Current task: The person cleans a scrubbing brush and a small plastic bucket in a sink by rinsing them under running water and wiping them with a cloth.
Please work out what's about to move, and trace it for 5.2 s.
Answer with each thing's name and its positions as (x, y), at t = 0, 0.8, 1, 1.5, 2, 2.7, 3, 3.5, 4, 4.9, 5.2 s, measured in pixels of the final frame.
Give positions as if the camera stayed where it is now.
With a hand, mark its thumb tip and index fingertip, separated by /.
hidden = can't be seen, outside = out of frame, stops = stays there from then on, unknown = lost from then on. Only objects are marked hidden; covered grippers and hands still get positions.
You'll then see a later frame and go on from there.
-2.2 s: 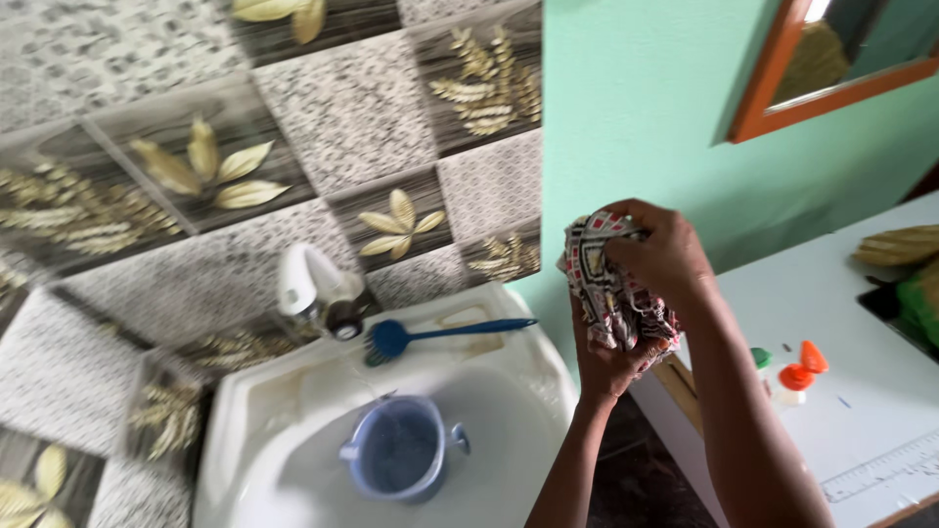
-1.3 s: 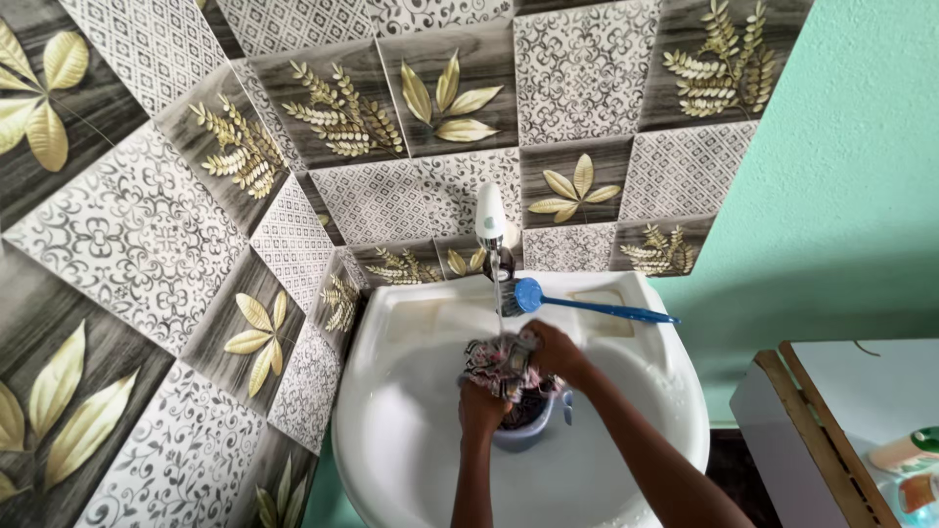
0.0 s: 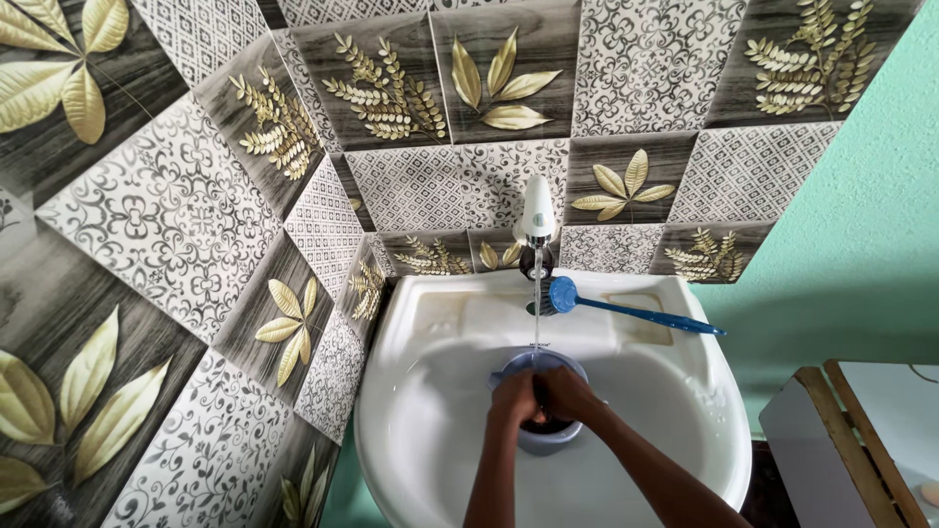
patterned cloth: (543, 411) (553, 373) (550, 387) (553, 424) (552, 413) (557, 308) (571, 321) (563, 356) (574, 332) (555, 398) (564, 397)
left hand: (533, 416)/(525, 382) (575, 366)/(550, 313) (565, 386)/(542, 346) (544, 411)/(538, 400) (546, 409)/(540, 384) (589, 370)/(545, 313) (556, 362)/(533, 343) (554, 355)/(546, 334) (593, 369)/(547, 312) (582, 391)/(560, 366) (584, 383)/(559, 371)
right hand: (541, 407)/(537, 389) (573, 330)/(543, 310) (564, 352)/(538, 341) (546, 414)/(540, 395) (544, 377)/(546, 374) (591, 275)/(578, 241) (628, 312)/(632, 282) (569, 393)/(565, 315) (578, 307)/(574, 291) (542, 351)/(540, 346) (555, 332)/(564, 333)

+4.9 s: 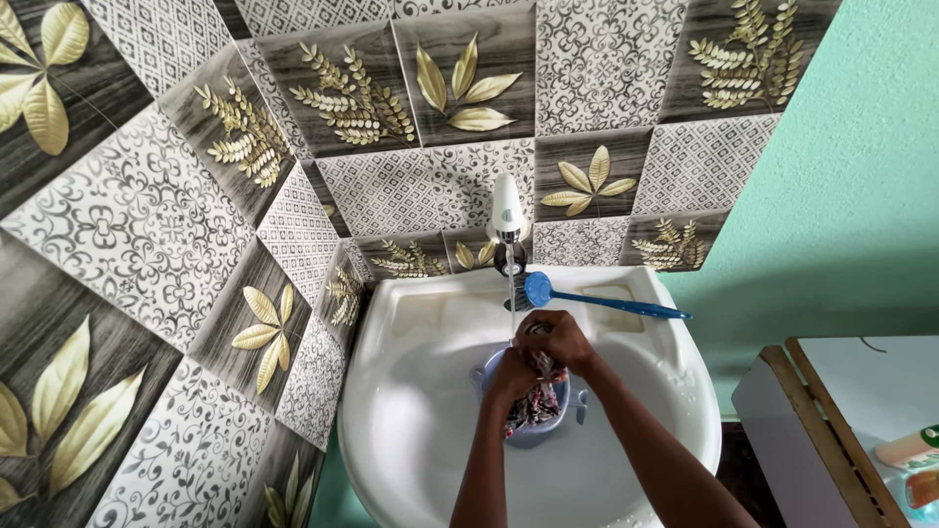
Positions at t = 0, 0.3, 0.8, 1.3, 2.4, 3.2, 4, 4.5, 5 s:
patterned cloth: (537, 389) (547, 387) (532, 391) (542, 367) hidden (494, 376) (536, 365) (548, 379) (544, 347)
left hand: (563, 381)/(542, 357) (566, 373)/(541, 362) (568, 365)/(544, 360) (550, 356)/(537, 346) (559, 356)/(540, 338) (551, 373)/(536, 333) (543, 369)/(561, 331) (532, 353)/(536, 330) (538, 353)/(515, 341)
right hand: (522, 343)/(520, 338) (534, 324)/(543, 325) (547, 326)/(544, 322) (570, 338)/(540, 324) (533, 352)/(518, 331) (552, 375)/(551, 344) (560, 395)/(558, 371) (548, 397)/(549, 391) (557, 374)/(538, 378)

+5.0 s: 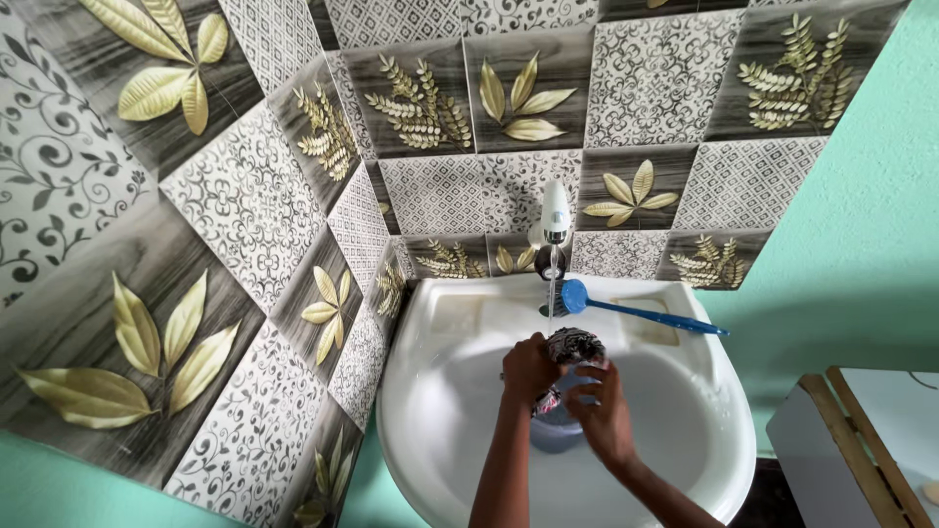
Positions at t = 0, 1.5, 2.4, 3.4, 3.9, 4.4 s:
patterned cloth: (569, 356) (586, 400) (575, 370) (575, 384) (598, 382) (595, 384)
left hand: (563, 362)/(541, 348) (559, 362)/(576, 338) (560, 374)/(567, 339) (552, 326)/(565, 351) (577, 321)/(582, 341) (567, 322)/(573, 351)
right hand: (583, 382)/(564, 384) (568, 398)/(571, 373) (575, 382)/(565, 372) (572, 366)/(567, 366) (593, 359)/(583, 360) (588, 368)/(585, 368)

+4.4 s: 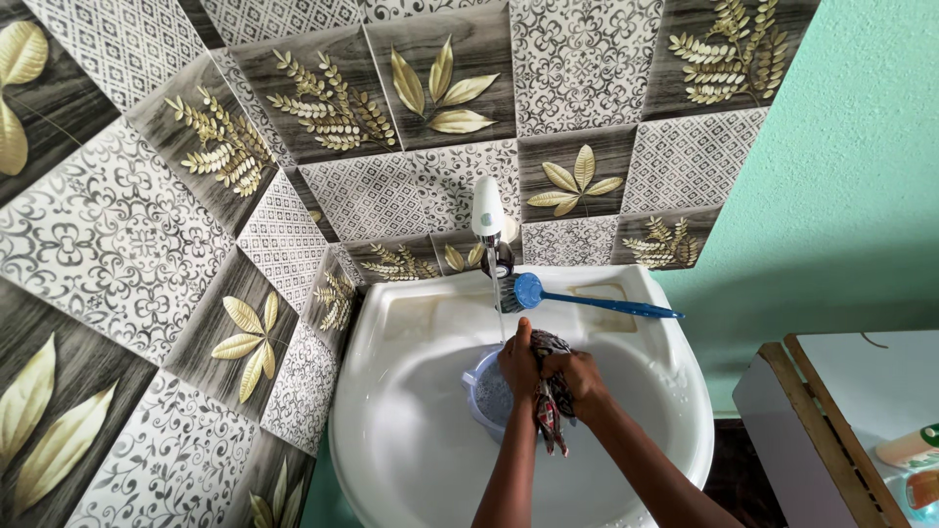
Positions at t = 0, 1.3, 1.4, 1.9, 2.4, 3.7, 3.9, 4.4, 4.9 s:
patterned cloth: (550, 389) (658, 339) stops
left hand: (525, 319)/(534, 349) (629, 334)/(631, 323) (628, 335)/(630, 325) (609, 299)/(598, 290) (501, 261)/(498, 284) (509, 258)/(482, 260) (511, 260)/(486, 264) (506, 260)/(484, 261) (511, 258)/(493, 265)
right hand: (547, 368)/(545, 367) (659, 349)/(674, 321) (659, 350)/(671, 321) (640, 302)/(645, 286) (519, 259)/(518, 271) (515, 267)/(498, 267) (516, 266)/(499, 267) (523, 263)/(512, 271) (519, 256)/(509, 265)

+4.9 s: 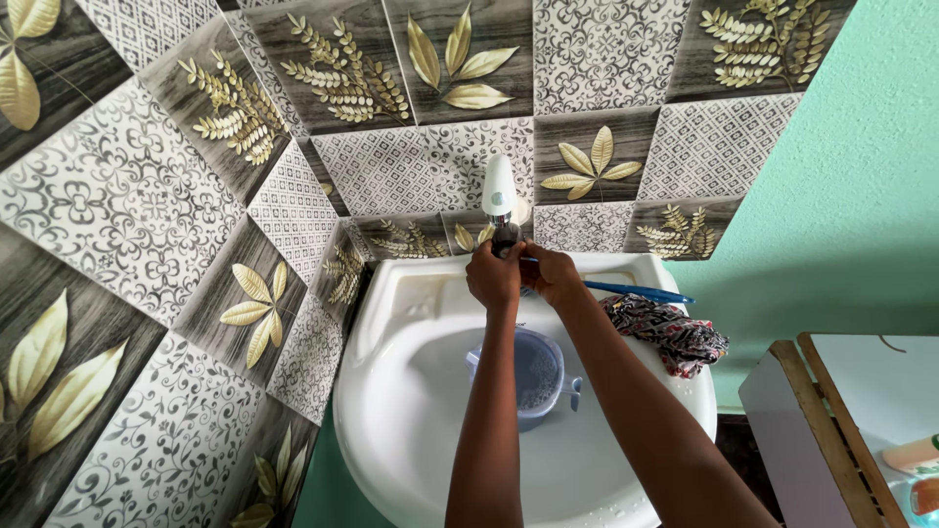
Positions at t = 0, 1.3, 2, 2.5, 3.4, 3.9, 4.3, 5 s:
blue scrubbing brush: (603, 286) (569, 287) (600, 355) (578, 374) (570, 370) (565, 374) (513, 379) (583, 306)
left hand: (523, 243)/(504, 249) (532, 307)/(539, 309) (545, 347)/(550, 351) (533, 347)/(538, 347) (527, 353)/(533, 357) (524, 356)/(525, 359) (516, 359)/(521, 361) (584, 300)/(591, 288)
right hand: (531, 242)/(520, 250) (544, 301)/(536, 297) (548, 350)/(545, 349) (537, 358)/(530, 349) (532, 362)/(532, 357) (521, 364)/(515, 355) (520, 352)/(518, 329) (600, 286)/(635, 239)

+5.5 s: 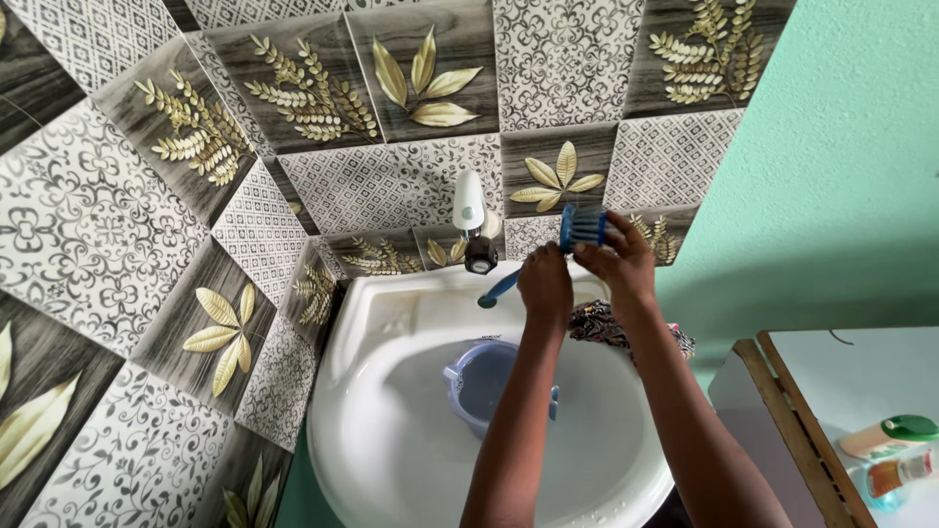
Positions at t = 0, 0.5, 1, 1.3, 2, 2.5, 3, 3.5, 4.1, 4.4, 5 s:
blue scrubbing brush: (546, 261) (516, 259) (500, 279) (488, 286) (473, 290) stops
left hand: (555, 259)/(557, 256) (511, 277)/(512, 279) (483, 302)/(486, 302) (471, 307)/(473, 303) (479, 331)/(482, 332) (489, 354)/(499, 355) (412, 342)/(415, 332) (464, 357)/(473, 348) (449, 338)/(458, 331) (404, 352)/(416, 343) (470, 351)/(485, 348)
right hand: (583, 247)/(607, 214) (532, 265)/(546, 236) (506, 295)/(514, 279) (493, 301)/(505, 287) (498, 338)/(496, 343) (500, 354)/(487, 351) (433, 325)/(424, 319) (484, 358)/(481, 348) (482, 325)/(471, 323) (427, 334)/(420, 334) (498, 349)/(493, 343)

